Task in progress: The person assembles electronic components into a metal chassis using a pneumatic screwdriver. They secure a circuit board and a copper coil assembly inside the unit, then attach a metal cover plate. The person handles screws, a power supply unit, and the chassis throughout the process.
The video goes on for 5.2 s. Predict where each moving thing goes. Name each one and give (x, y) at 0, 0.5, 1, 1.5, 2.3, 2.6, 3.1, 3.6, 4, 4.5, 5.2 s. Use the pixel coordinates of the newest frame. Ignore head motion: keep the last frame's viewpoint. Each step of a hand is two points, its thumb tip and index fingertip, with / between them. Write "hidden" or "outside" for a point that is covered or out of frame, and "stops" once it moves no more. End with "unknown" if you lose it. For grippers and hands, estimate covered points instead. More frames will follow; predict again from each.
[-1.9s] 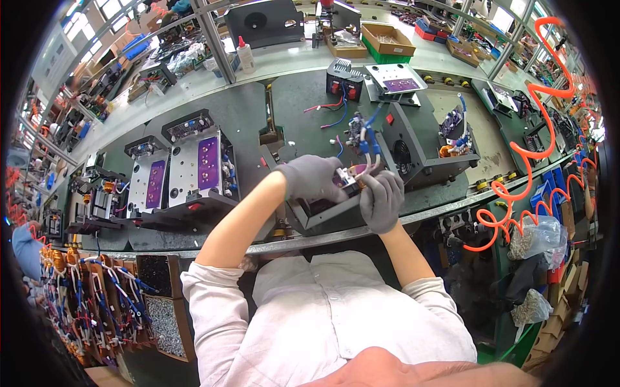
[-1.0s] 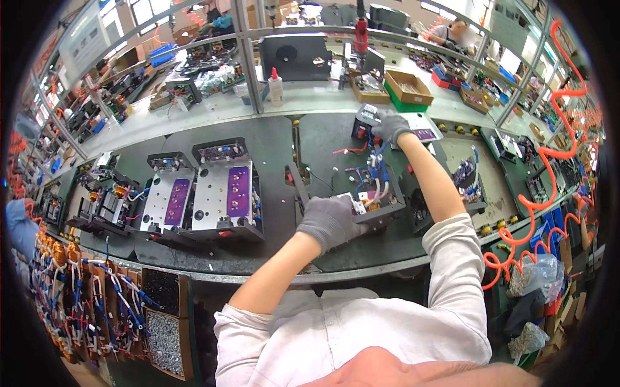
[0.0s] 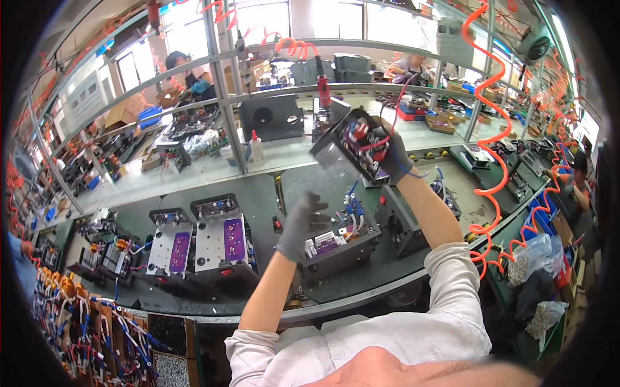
dark metal chassis with wiring: (334, 248) (334, 248) (334, 248) (334, 248) (334, 248) (334, 248) (334, 248) (337, 231) (324, 225) stops
dark metal chassis with wiring: (417, 221) (417, 221) (417, 221) (416, 222) (434, 236) (432, 238) (416, 223) (405, 208) stops
circuit board module with heatsink and wires: (355, 147) (361, 188) (359, 169) (410, 163) (422, 224) (424, 226) (414, 214) (410, 204) stops
chassis with silver plate and purple board: (223, 242) (223, 242) (223, 242) (223, 242) (223, 242) (223, 242) (223, 242) (223, 242) (223, 242) (217, 242) (153, 251)
chassis with silver plate and purple board: (171, 248) (171, 248) (171, 248) (171, 248) (171, 248) (171, 248) (171, 248) (171, 248) (171, 248) (171, 248) (120, 255)
green conveyor pallet: (194, 252) (194, 252) (194, 252) (194, 252) (194, 252) (194, 252) (194, 252) (194, 252) (194, 252) (200, 260) (150, 262)
left hand: (313, 193)/(321, 198) (318, 182)/(331, 177) (322, 176)/(338, 169) (414, 167)/(401, 154) (419, 233)/(412, 220) (420, 235)/(416, 223) (412, 218)/(403, 213) (339, 244)/(324, 227) (346, 232)/(332, 215) (257, 241)/(247, 227) (190, 252)/(178, 241)
right hand: (381, 124)/(369, 125) (453, 198)/(424, 156) (430, 170)/(420, 171) (441, 207)/(448, 198) (448, 228)/(461, 219) (447, 231)/(458, 225) (434, 209)/(441, 202) (431, 199)/(439, 193) (437, 299)/(434, 295) (450, 277)/(453, 284) (448, 320)/(423, 303)

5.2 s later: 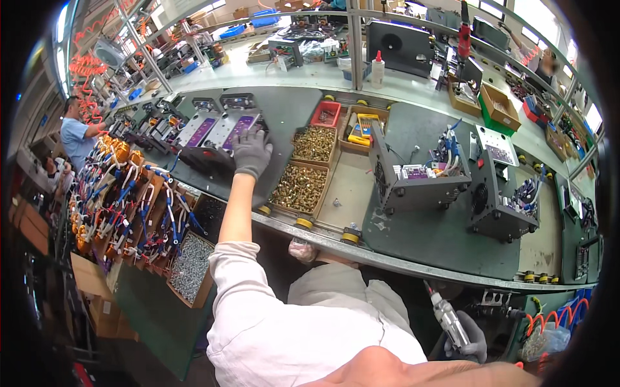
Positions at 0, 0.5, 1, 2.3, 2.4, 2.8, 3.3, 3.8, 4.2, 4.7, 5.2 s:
pneumatic screwdriver: (449, 321) (434, 283) (431, 278) (430, 275) (429, 274) (426, 284) (429, 285) (429, 274) (448, 267) (440, 261) (436, 255)
chassis with silver plate and purple board: (235, 135) (206, 133) stops
chassis with silver plate and purple board: (199, 133) (178, 127) stops
green conveyor pallet: (228, 145) (208, 136) stops
handful of silver screws: hidden hidden hidden (183, 264) (184, 262) (258, 239) (400, 227) (409, 224) hidden hidden hidden
left hand: (273, 146)/(265, 132) (243, 222)/(239, 215) (199, 251)/(193, 244) (172, 258)/(177, 251) (173, 257)/(178, 250) (249, 226)/(256, 226) (404, 209)/(414, 219) (415, 211)/(417, 220) (432, 161)/(420, 168) (438, 172)/(405, 175) (434, 170)/(407, 173)
right hand: (466, 347)/(460, 312) (438, 294)/(438, 259) (435, 294)/(435, 260) (430, 292)/(435, 259) (431, 292)/(435, 260) (426, 297)/(431, 260) (430, 311)/(430, 261) (428, 301)/(433, 254) (445, 290)/(452, 246) (439, 280)/(443, 241) (436, 268)/(442, 230)

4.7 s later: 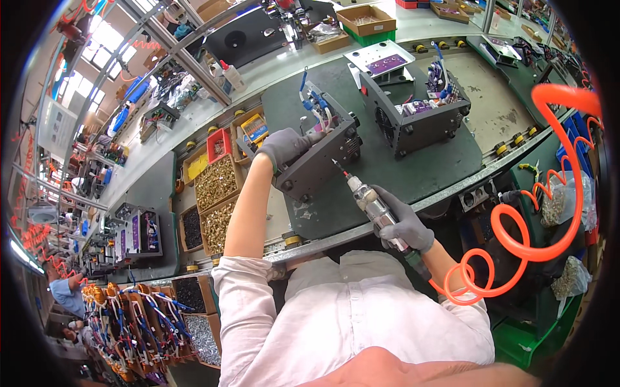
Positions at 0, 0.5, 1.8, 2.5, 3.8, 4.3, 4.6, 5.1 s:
pneumatic screwdriver: (378, 213) (370, 210) (371, 250) (373, 213) (367, 232) (380, 207) (361, 209) (370, 211)
handful of silver screws: hidden hidden (315, 212) (310, 235) (312, 228) hidden hidden hidden
left hand: (323, 132)/(299, 155) (320, 132)/(300, 151) (301, 196)/(319, 195) (305, 216)/(309, 216) (308, 211)/(319, 212) (373, 232)/(381, 240) (364, 228)/(370, 238) (299, 133)/(296, 138)
right hand: (384, 234)/(372, 190) (374, 226)/(363, 181) (380, 275)/(358, 224) (373, 230)/(368, 189) (381, 261)/(361, 210) (396, 228)/(372, 176) (375, 235)/(359, 176) (377, 228)/(361, 182)

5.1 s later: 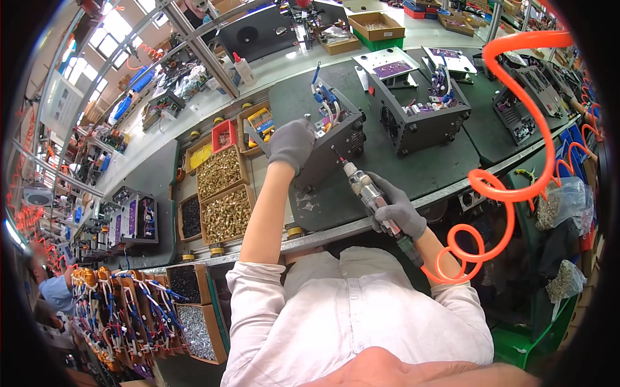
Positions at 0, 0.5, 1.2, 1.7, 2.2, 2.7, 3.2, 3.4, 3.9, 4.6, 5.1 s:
pneumatic screwdriver: (375, 203) (379, 200) (387, 212) (400, 219) (382, 206) (379, 206) (378, 205) (379, 205) (388, 214) (393, 215) (379, 224)
handful of silver screws: hidden hidden (340, 192) (333, 194) (327, 197) (322, 199) (334, 179) (333, 179) (342, 182) (338, 174) (256, 262)
left hand: (310, 125)/(307, 130) (312, 127)/(307, 134) (329, 170)/(347, 176) (367, 214)/(357, 205) (362, 214)/(357, 210) (319, 184)/(327, 183) (331, 162)/(338, 165) (331, 160)/(340, 163) (343, 167)/(347, 168) (334, 162)/(342, 162) (240, 251)/(250, 250)
right hand: (382, 218)/(367, 176) (384, 210)/(367, 170) (398, 227)/(376, 190) (407, 227)/(388, 195) (384, 209)/(368, 182) (382, 213)/(367, 182) (382, 213)/(365, 183) (384, 213)/(366, 184) (397, 222)/(377, 191) (401, 224)/(381, 190) (392, 223)/(373, 217)

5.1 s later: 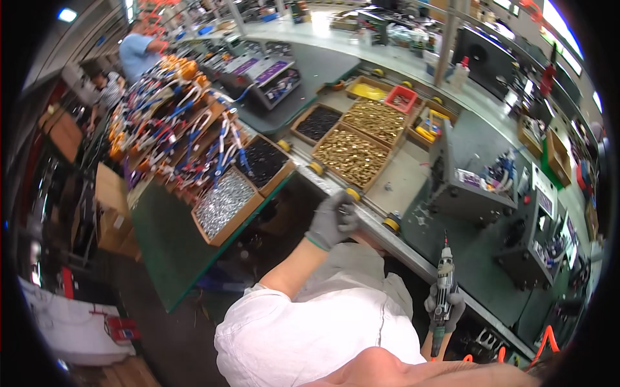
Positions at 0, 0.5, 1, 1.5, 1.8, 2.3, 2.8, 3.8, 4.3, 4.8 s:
pneumatic screwdriver: (444, 285) (447, 283) (449, 289) (446, 283) (444, 285) (443, 287) (434, 291) (450, 286) (462, 283) (461, 274)
handful of black screws: hidden hidden hidden hidden (260, 156) (244, 160) (344, 196) (448, 232) hidden hidden
left hand: (341, 192)/(348, 199) (198, 188)/(206, 177) (201, 188)/(192, 181) (271, 166)/(266, 155) (264, 160)/(263, 154) (239, 150)/(246, 149) (346, 177)/(354, 181) (456, 224)/(457, 226) (481, 167)/(458, 158) (485, 179)/(455, 177)
right hand: (452, 295)/(445, 277) (449, 292)/(444, 275) (450, 297)/(449, 279) (447, 295)/(450, 273) (446, 295)/(450, 271) (446, 295)/(450, 270) (433, 308)/(442, 265) (440, 314)/(457, 267) (455, 303)/(473, 260) (456, 290)/(468, 250)

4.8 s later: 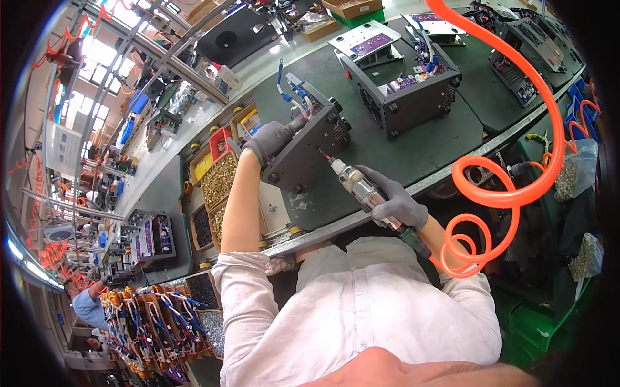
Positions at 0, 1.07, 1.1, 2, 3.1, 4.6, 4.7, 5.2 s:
pneumatic screwdriver: (370, 196) (362, 191) (363, 191) (372, 233) (373, 204) (357, 233) stops
handful of black screws: hidden hidden hidden (309, 205) hidden (295, 202) stops
left hand: (302, 117)/(291, 144) (284, 116)/(288, 130) (274, 114)/(282, 122) (301, 189)/(316, 189) (285, 133)/(272, 149) (283, 196)/(291, 184) (282, 198)/(292, 189) (286, 198)/(300, 194)
right hand: (375, 217)/(358, 171) (369, 208)/(349, 167) (370, 208)/(349, 167) (384, 256)/(357, 209) (375, 221)/(366, 178) (367, 259)/(346, 209) stops

